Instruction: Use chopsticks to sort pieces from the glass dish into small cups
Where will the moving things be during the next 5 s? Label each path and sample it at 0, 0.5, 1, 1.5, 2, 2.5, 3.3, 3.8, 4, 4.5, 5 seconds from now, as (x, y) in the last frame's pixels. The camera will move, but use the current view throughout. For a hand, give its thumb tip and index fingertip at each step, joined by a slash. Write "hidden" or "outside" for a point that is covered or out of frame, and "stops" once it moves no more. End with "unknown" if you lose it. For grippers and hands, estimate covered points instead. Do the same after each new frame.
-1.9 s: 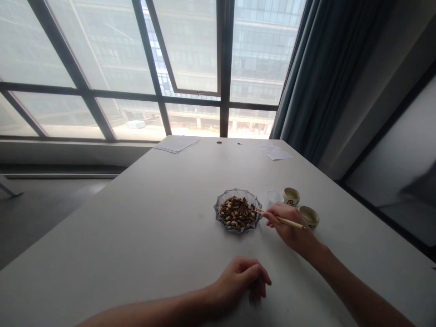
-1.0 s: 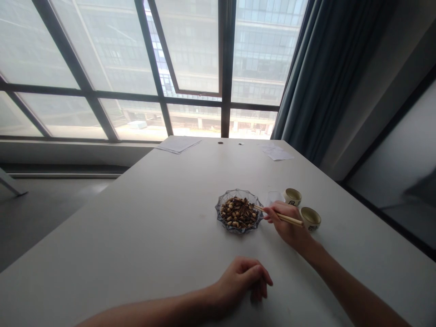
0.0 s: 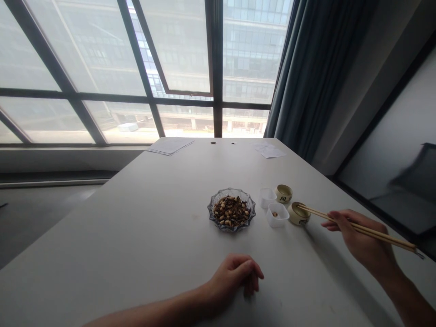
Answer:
pair of wooden chopsticks: (351, 225) (345, 218) (267, 209) (258, 210) (257, 210) (289, 216) (357, 229) (283, 212) (259, 207) (255, 202) (267, 204)
right hand: (330, 213)/(330, 218) (321, 204)/(319, 207) (253, 204)/(256, 214) (245, 208)/(247, 215) (245, 206)/(246, 216) (275, 209)/(272, 217) (333, 217)/(332, 220) (267, 205)/(266, 214) (246, 201)/(247, 211) (245, 196)/(246, 205) (258, 196)/(258, 206)

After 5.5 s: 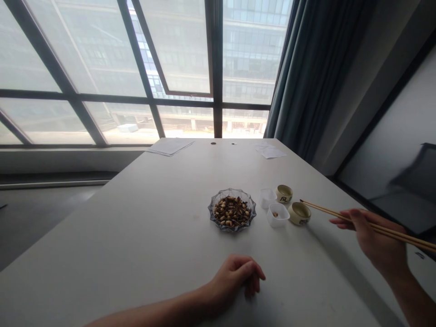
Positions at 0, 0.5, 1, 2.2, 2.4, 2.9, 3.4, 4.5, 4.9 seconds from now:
pair of wooden chopsticks: (364, 223) (364, 228) (314, 210) (263, 204) (263, 204) (271, 206) (265, 206) (353, 224) (319, 214)
left hand: (258, 262)/(261, 282) (258, 257)/(267, 266) (265, 308)/(274, 267) unknown
right hand: (345, 209)/(342, 212) (342, 213)/(339, 216) (299, 200)/(295, 205) (250, 202)/(257, 213) (251, 201)/(257, 213) (258, 204)/(262, 213) (253, 203)/(258, 214) (332, 214)/(332, 217) (299, 203)/(296, 210)

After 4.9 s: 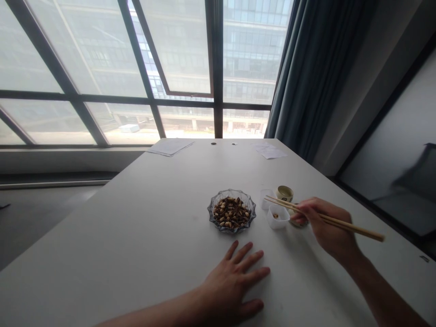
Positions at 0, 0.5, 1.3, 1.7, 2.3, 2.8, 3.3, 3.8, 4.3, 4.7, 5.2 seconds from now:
pair of wooden chopsticks: (320, 216) (263, 205) (283, 210) (358, 221) (336, 217) (263, 203) (263, 203) (270, 202) (360, 222) (358, 227) (352, 227)
small dark seed: hidden hidden (249, 198) (297, 201) hidden hidden hidden hidden hidden hidden hidden
small dark seed: hidden hidden hidden hidden hidden hidden hidden (242, 200) (296, 200) hidden hidden
right hand: (300, 205)/(297, 212) (249, 200)/(253, 210) (267, 202)/(268, 212) (332, 208)/(330, 213) (312, 205)/(310, 210) (250, 200)/(254, 209) (249, 200)/(253, 210) (257, 198)/(260, 210) (335, 207)/(332, 210) (334, 215)/(333, 217) (328, 216)/(330, 221)

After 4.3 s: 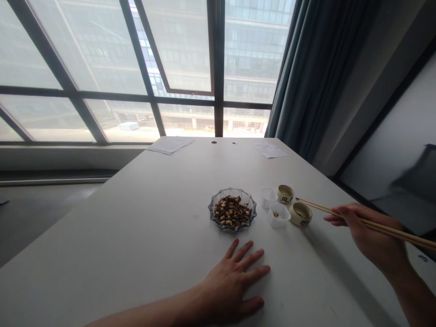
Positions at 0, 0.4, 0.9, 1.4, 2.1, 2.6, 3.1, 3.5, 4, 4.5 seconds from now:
pair of wooden chopsticks: (361, 222) (358, 226) (353, 226) (342, 223) (270, 209) (259, 212) (271, 212) (326, 220) (361, 229) (285, 212)
small dark seed: hidden hidden hidden hidden hidden hidden (238, 199) (272, 193) hidden hidden
right hand: (336, 207)/(332, 210) (334, 214)/(334, 216) (329, 216)/(330, 221) (320, 212)/(322, 217) (257, 207)/(258, 216) (246, 210)/(249, 218) (257, 208)/(258, 217) (302, 210)/(298, 217) (335, 217)/(332, 221) (268, 208)/(270, 219)

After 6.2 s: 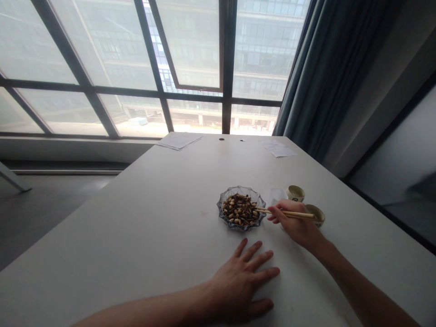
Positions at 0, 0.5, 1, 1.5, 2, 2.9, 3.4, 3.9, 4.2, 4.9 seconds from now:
pair of wooden chopsticks: (283, 213) (288, 213) (380, 219) (377, 221) (283, 207) (279, 211) (286, 210) (395, 228) (394, 230) (361, 221)
left hand: (276, 310)/(281, 273) (274, 310)/(281, 272) (265, 308)/(281, 272) (263, 305)/(281, 271) (269, 309)/(281, 272) unknown
right hand: (266, 206)/(270, 217) (274, 204)/(274, 216) (349, 201)/(345, 208) (348, 205)/(343, 212) (266, 201)/(271, 213) (265, 204)/(269, 217) (271, 202)/(274, 217) (364, 206)/(362, 216) (361, 209)/(359, 217) (336, 209)/(335, 216)

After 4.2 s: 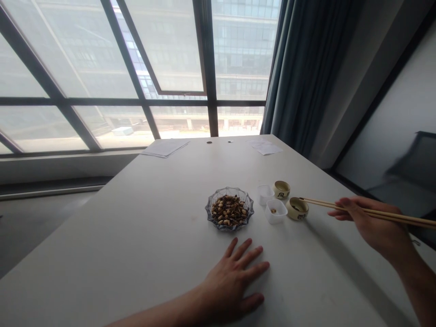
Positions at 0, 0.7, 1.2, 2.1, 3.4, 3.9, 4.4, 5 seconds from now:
pair of wooden chopsticks: (363, 212) (337, 207) (336, 206) (270, 202) (260, 204) (288, 202) (326, 200) (330, 203)
right hand: (335, 196)/(335, 204) (315, 199)/(316, 206) (314, 198)/(314, 204) (252, 200)/(258, 211) (245, 201)/(256, 215) unknown

